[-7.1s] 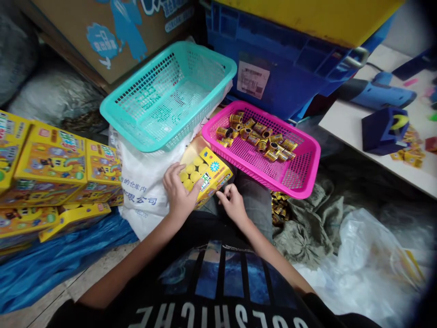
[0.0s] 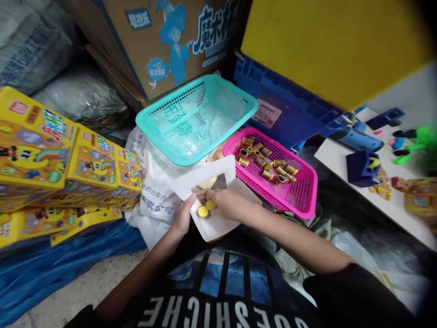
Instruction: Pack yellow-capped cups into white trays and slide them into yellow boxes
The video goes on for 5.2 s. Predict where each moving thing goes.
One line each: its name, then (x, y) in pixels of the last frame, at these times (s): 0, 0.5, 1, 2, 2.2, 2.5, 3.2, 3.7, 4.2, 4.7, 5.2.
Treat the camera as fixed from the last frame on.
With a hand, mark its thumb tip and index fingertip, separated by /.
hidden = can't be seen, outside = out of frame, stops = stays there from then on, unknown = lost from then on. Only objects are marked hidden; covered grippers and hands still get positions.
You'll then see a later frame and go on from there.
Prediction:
open yellow box with white interior: (217, 208) (212, 202) (209, 206) (210, 200) (207, 206) (204, 207) (208, 202) (207, 207) (210, 203) (204, 205) (209, 201)
yellow-capped cup: (203, 211) (195, 210) (197, 211) (191, 211) (194, 212) (193, 214) (192, 211) (192, 215) (192, 212) stops
yellow-capped cup: (211, 205) (203, 204) (205, 206) (200, 205) (202, 206) (201, 207) (200, 205) (201, 209) (201, 207) stops
yellow-capped cup: hidden hidden (214, 202) (207, 199) (209, 200) (209, 201) (208, 199) (208, 203) (209, 200) stops
yellow-capped cup: hidden hidden hidden (244, 154) (223, 194) (214, 195) (215, 192) (214, 196) (214, 192) stops
yellow-capped cup: hidden hidden hidden hidden hidden hidden (248, 156) (221, 189) stops
yellow-capped cup: hidden hidden hidden hidden hidden hidden hidden hidden hidden (212, 206) (196, 218)
left hand: (196, 193)/(207, 192) (186, 191)/(199, 190) (190, 193)/(201, 192) (184, 193)/(197, 191) stops
right hand: (213, 212)/(206, 203) (244, 163)/(242, 160) (218, 203)/(211, 199) (242, 159)/(238, 153) (226, 193)/(220, 193) (209, 195)/(210, 192) (243, 159)/(238, 150) (217, 190)/(216, 185) (243, 148)/(245, 143) (220, 210)/(205, 206) (223, 170)/(224, 175)

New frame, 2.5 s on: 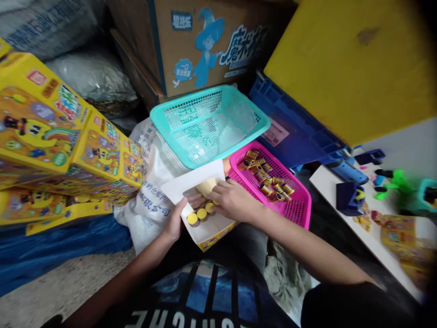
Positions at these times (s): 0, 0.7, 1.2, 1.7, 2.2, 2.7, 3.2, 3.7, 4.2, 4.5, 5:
open yellow box with white interior: (205, 213) (210, 209) (208, 214) (211, 210) (205, 211) (210, 208) (213, 208) (207, 211) (211, 207) stops
yellow-capped cup: hidden (257, 170) (225, 198) stops
yellow-capped cup: hidden hidden hidden hidden (216, 215) (195, 224) stops
yellow-capped cup: hidden hidden hidden hidden hidden hidden (253, 164) (203, 221) stops
right hand: (212, 202)/(213, 199) (253, 172)/(248, 162) (221, 198)/(220, 193) (248, 160)/(250, 155) (223, 220)/(209, 213) (231, 179)/(230, 184) (249, 170)/(243, 159) (204, 233)/(193, 219) (253, 172)/(254, 163) (258, 187)/(259, 187) (212, 224)/(202, 213)

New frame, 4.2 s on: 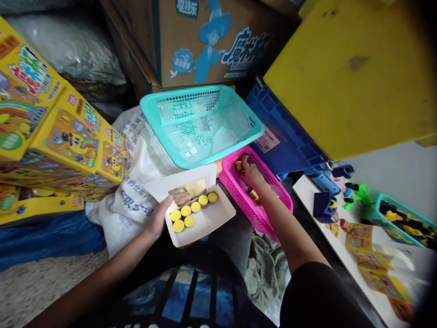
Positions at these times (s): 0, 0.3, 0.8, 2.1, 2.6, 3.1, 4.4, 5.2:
yellow-capped cup: hidden hidden hidden hidden hidden hidden (247, 193) (181, 237)
right hand: (242, 175)/(244, 167) (245, 191)/(246, 191) (197, 227)/(187, 215) (210, 192)/(214, 188) (237, 175)/(237, 173) (222, 205)/(219, 206) (243, 197)/(238, 188) (249, 166)/(246, 168)

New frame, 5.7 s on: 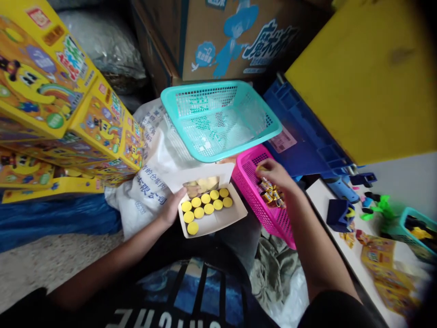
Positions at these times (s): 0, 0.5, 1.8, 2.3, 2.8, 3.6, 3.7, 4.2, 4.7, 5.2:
yellow-capped cup: (261, 170) (207, 221) (203, 224) stops
yellow-capped cup: hidden hidden hidden hidden (239, 212) (222, 215) stops
yellow-capped cup: hidden hidden hidden hidden hidden hidden (263, 192) (231, 211) stops
right hand: (256, 173)/(255, 170) (209, 225)/(201, 222) (216, 220)/(212, 222) unknown

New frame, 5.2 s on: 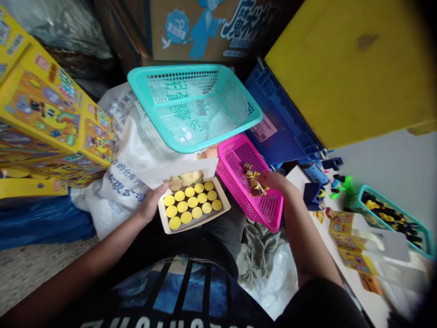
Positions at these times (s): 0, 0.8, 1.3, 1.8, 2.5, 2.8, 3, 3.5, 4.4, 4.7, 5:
yellow-capped cup: hidden (190, 211) (176, 205) (164, 201) stops
yellow-capped cup: hidden hidden hidden (251, 176) (166, 214) stops
yellow-capped cup: hidden hidden hidden hidden hidden hidden (248, 167) (247, 184) (174, 197) stops
right hand: (254, 177)/(256, 178) (191, 224)/(180, 208) (220, 182)/(220, 182) (247, 177)/(249, 174) (181, 218)/(175, 203) (252, 163)/(248, 163) (245, 166)/(243, 164) (246, 192)/(247, 180) (180, 202)/(173, 194) (224, 181)/(222, 176) (249, 170)/(247, 168)

